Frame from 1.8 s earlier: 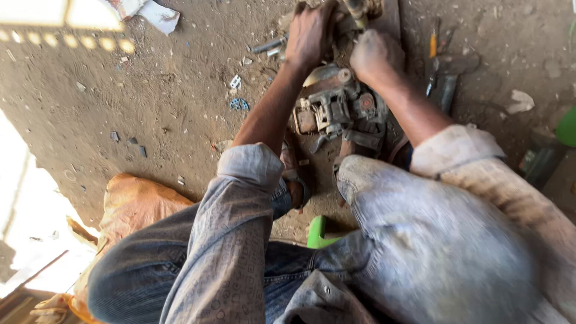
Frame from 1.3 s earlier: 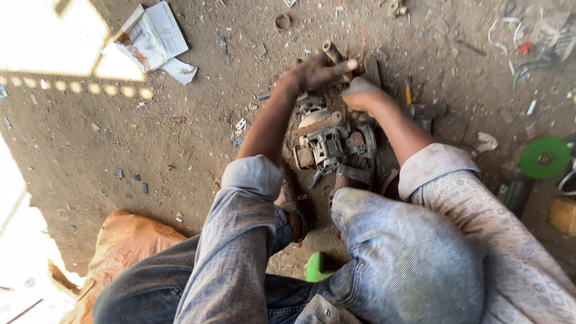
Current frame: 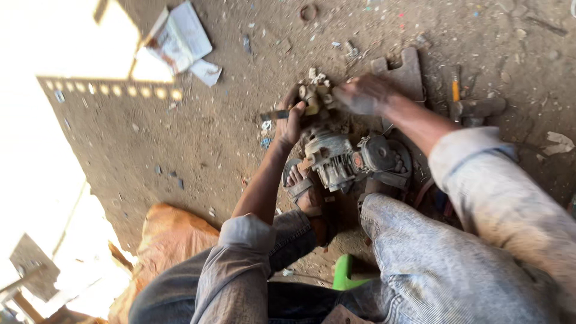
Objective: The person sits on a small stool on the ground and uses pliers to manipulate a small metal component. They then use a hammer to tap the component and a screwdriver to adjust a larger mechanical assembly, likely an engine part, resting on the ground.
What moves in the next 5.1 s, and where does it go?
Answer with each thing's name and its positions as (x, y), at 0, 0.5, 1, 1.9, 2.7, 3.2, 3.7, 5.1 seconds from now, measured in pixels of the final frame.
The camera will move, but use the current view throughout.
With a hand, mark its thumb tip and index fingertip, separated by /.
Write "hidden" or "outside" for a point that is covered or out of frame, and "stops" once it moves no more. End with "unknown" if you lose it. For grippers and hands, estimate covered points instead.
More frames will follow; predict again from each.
small silver wrench: hidden hidden hidden hidden (332, 118) (353, 112) (336, 121) (346, 119)
left hand: (303, 106)/(298, 84) (306, 109)/(301, 86) (303, 102)/(298, 79) (301, 110)/(301, 89) (298, 114)/(297, 94) (301, 114)/(300, 90) (304, 114)/(302, 93) (309, 114)/(307, 92)
right hand: (335, 103)/(349, 98) (340, 88)/(350, 88) (359, 89)/(341, 83) (341, 111)/(344, 107) (321, 125)/(335, 121) (355, 121)/(353, 113) (335, 137)/(337, 111) (347, 125)/(349, 119)

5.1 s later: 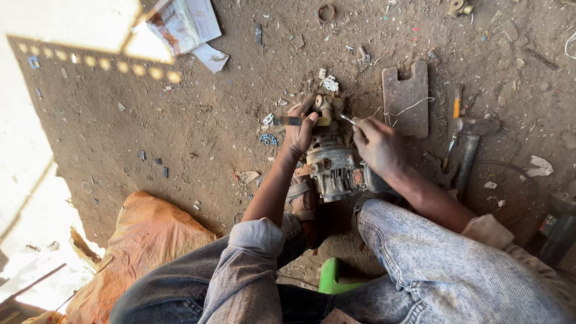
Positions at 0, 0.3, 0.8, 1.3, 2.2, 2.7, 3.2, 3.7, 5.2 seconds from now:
small silver wrench: (352, 122) (344, 126) (345, 124) (342, 118) (345, 127) (341, 121) (345, 121) hidden (365, 88)
right hand: (353, 129)/(355, 123) (350, 144)/(348, 118) (346, 142)/(348, 116) (343, 132)/(338, 110) (345, 136)/(343, 121) (336, 135)/(337, 137) (345, 133)/(344, 117) (356, 122)/(343, 110) (361, 86)/(350, 86)

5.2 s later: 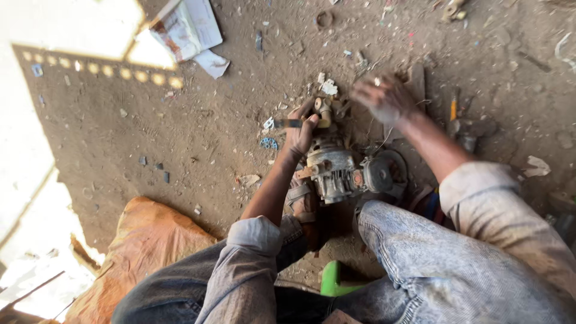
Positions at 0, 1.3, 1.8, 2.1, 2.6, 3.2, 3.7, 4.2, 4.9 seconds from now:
small silver wrench: (364, 93) hidden (366, 83) (367, 57) (349, 128) (347, 126) (351, 89) (342, 100) (352, 132)
right hand: (359, 91)/(349, 91) (337, 132)/(339, 114) (361, 85)/(354, 81) (379, 65)/(375, 60) (351, 137)/(348, 129) (354, 142)/(354, 118) (359, 90)/(343, 87) (357, 91)/(358, 94) (356, 132)/(351, 143)

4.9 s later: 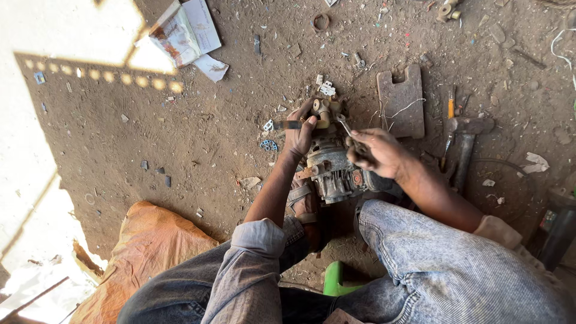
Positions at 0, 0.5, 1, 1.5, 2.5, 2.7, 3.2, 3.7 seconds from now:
small silver wrench: (350, 133) (353, 128) (329, 93) (346, 130) (348, 138) (341, 137) (351, 128) (328, 94)
right hand: (354, 134)/(349, 144) (358, 127)/(360, 142) (324, 91)/(319, 74) (352, 148)/(350, 146) (353, 146)/(346, 129) (344, 144)/(342, 130) (358, 132)/(351, 125) (322, 85)/(324, 78)

